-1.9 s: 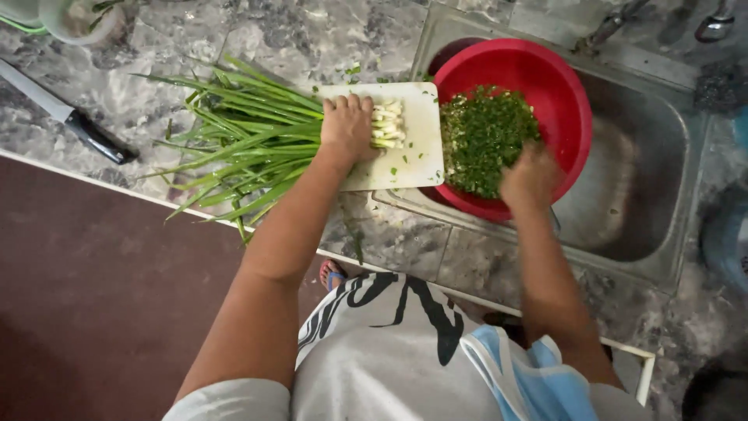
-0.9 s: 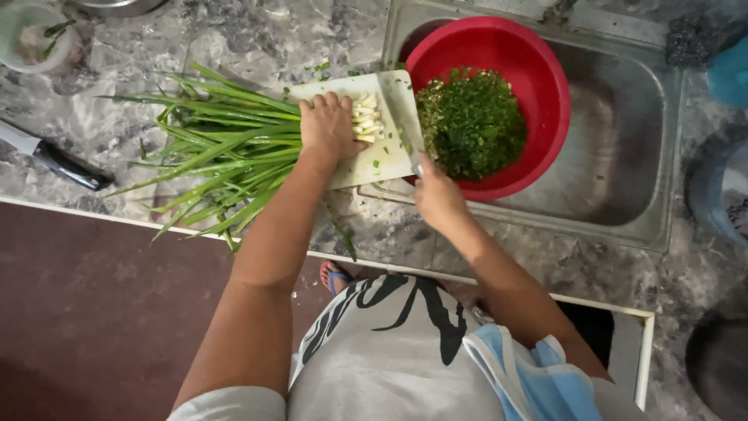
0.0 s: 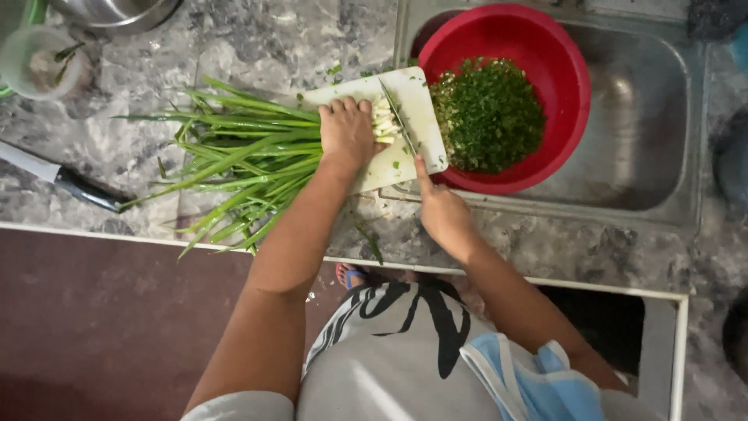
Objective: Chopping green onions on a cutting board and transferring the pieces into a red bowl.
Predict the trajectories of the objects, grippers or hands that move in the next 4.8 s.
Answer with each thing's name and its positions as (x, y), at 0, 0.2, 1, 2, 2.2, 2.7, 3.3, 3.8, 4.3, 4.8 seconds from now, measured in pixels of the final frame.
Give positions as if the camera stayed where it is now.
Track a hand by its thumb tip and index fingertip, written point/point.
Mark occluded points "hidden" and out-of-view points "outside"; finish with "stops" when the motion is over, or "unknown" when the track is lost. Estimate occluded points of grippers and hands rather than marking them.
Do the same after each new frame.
bunch of green onions: (275, 152) (272, 154) (308, 149) (312, 153) (310, 152) (306, 157) (279, 160) stops
knife with silver metal handle: (410, 144) (405, 142) (460, 148) (470, 153) (465, 138) (471, 175) (433, 160) (410, 147) (419, 158) (402, 146)
left hand: (385, 148)/(360, 112) (382, 154)/(361, 117) (415, 155)/(399, 115) (418, 153)/(399, 115) (416, 154)/(398, 115) (415, 154)/(395, 116) (383, 151)/(358, 110) stops
right hand: (430, 203)/(418, 160) (418, 183)/(408, 143) (457, 200)/(459, 158) (466, 210)/(460, 168) (456, 190)/(449, 148) (462, 219)/(455, 178) (440, 213)/(431, 168) (421, 198)/(408, 154) (429, 208)/(415, 166) (422, 204)/(407, 161)

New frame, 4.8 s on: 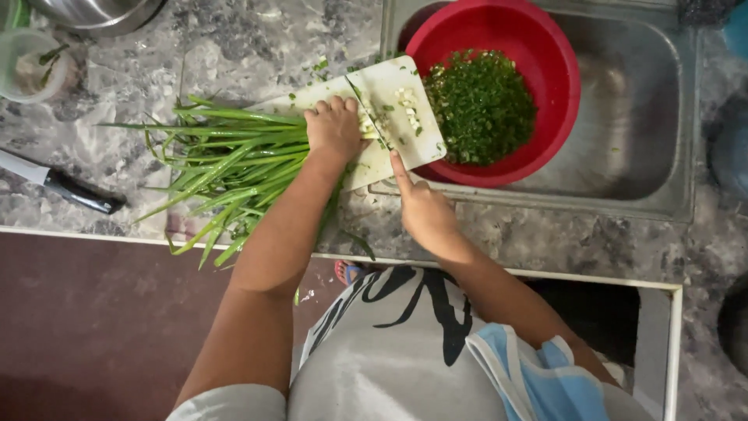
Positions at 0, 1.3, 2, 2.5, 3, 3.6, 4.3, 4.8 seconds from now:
knife with silver metal handle: (383, 140) (385, 134) (392, 146) (396, 142) (381, 146) (368, 122) (401, 153) (376, 145)
right hand: (409, 199)/(393, 156) (405, 194)/(395, 150) (414, 201)/(399, 158) (412, 196)/(404, 150) (403, 205)/(389, 159) (386, 178)/(371, 135) (419, 200)/(409, 159) (391, 197)/(383, 153)

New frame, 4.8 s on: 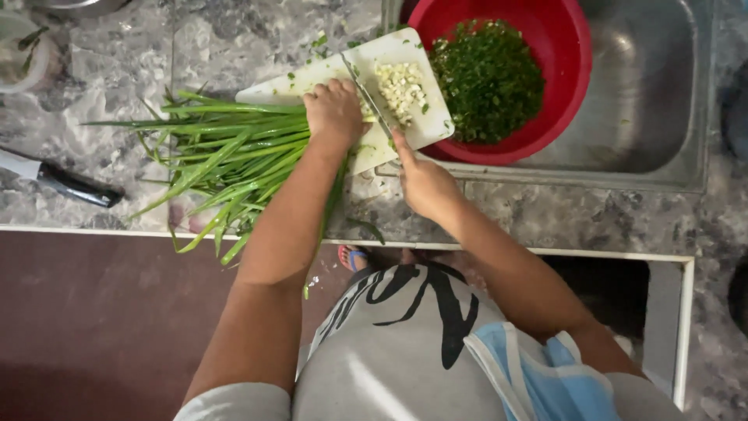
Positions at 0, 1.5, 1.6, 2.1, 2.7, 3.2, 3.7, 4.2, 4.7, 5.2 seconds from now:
bunch of green onions: (259, 146) (262, 146) (262, 140) (278, 132) (265, 139) stops
knife with silver metal handle: (386, 125) (469, 105) (455, 120) (432, 114) (402, 125) (386, 103) (398, 115) (413, 134) (398, 126) (394, 127)
left hand: (369, 128)/(344, 94) (369, 126)/(340, 89) (370, 118)/(342, 81) (382, 135)/(331, 57) (366, 125)/(332, 83) (364, 124)/(334, 85) (364, 123)/(336, 82) (362, 125)/(334, 90) stops
right hand: (403, 179)/(393, 134) (464, 134)/(473, 109) (452, 142)/(457, 128) (440, 148)/(436, 117) (412, 157)/(420, 149) (399, 132)/(402, 130) (409, 144)/(411, 141) (430, 161)/(430, 151) (406, 153)/(414, 149) (411, 156)/(412, 153)

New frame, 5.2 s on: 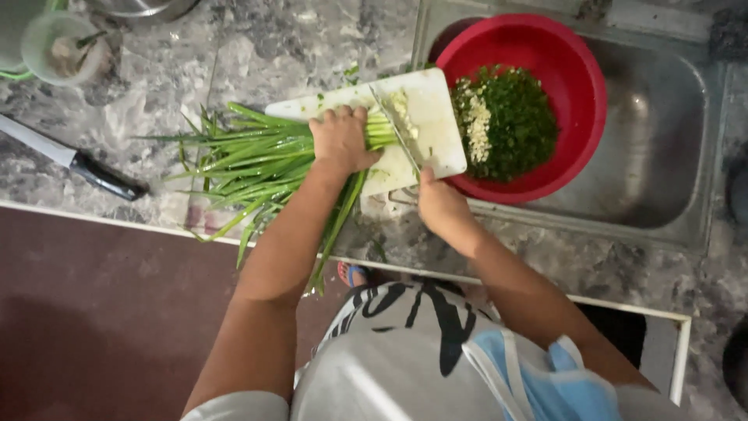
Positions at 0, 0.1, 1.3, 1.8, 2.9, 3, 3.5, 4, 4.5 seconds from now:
bunch of green onions: (286, 157) (286, 159) (286, 158) (283, 162) (286, 159) (286, 162) (284, 164) (283, 161) (292, 172)
knife with silver metal handle: (413, 159) (401, 141) (394, 136) (395, 148) (403, 164) (395, 151) (399, 164) (396, 166) (424, 139)
right hand: (426, 188)/(426, 185) (410, 165)/(411, 161) (398, 156)/(404, 153) (404, 171)/(406, 163) (407, 190)/(418, 168) (402, 176)/(408, 160) (402, 191)/(411, 181) (406, 192)/(407, 179) (432, 159)/(432, 149)

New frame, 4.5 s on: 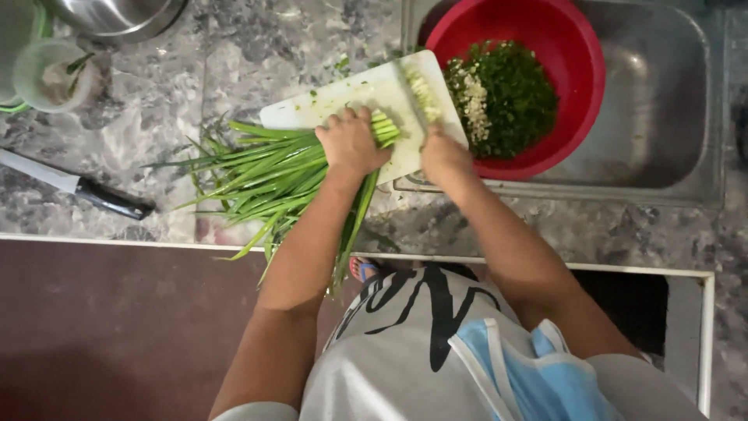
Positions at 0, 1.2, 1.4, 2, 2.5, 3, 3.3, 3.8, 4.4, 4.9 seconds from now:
knife with silver metal handle: (423, 123) (396, 123) (415, 151) (406, 151) (390, 140) (408, 165) (407, 148) (388, 148) (385, 146) (397, 146)
left hand: (392, 153)/(362, 115) (394, 153)/(364, 115) (395, 151)/(365, 116) (383, 157)/(353, 121) (384, 157)/(353, 124) (384, 156)/(350, 122) (384, 160)/(351, 126) (384, 161)/(352, 128) (380, 162)/(349, 125) (375, 180)/(334, 126)
right hand: (434, 142)/(433, 132) (403, 145)/(405, 143) (425, 181)/(424, 175) (412, 177)/(420, 171) (403, 171)/(402, 165) (423, 193)/(418, 182) (420, 173)/(420, 165) (400, 173)/(400, 168) (399, 172)/(397, 162) (404, 170)/(411, 163)

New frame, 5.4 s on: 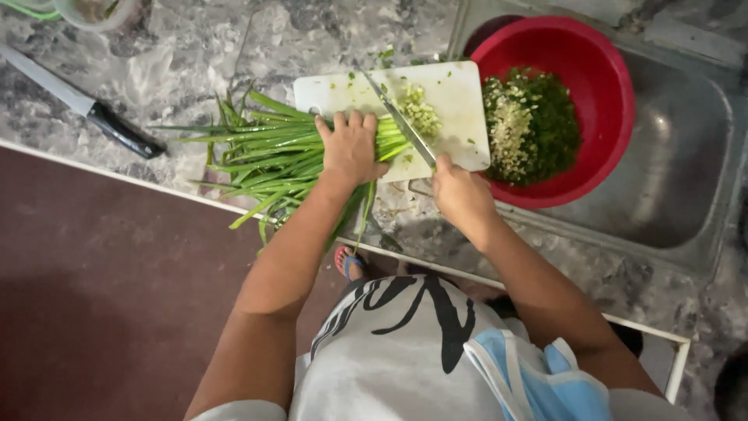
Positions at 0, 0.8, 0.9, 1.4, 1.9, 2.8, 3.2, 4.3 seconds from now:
bunch of green onions: (306, 150) (303, 151) (305, 151) (304, 163) (302, 165) (300, 167) (301, 170) (298, 174)
knife with silver metal handle: (425, 152) (409, 143) (422, 157) (426, 156) (407, 150) (414, 153) (407, 154) (412, 159)
right hand: (438, 180)/(442, 171) (426, 161)/(424, 154) (439, 176)/(437, 167) (440, 182)/(438, 172) (412, 176)/(414, 171) (417, 180)/(421, 173) (410, 179)/(418, 169) (420, 191)/(427, 183)

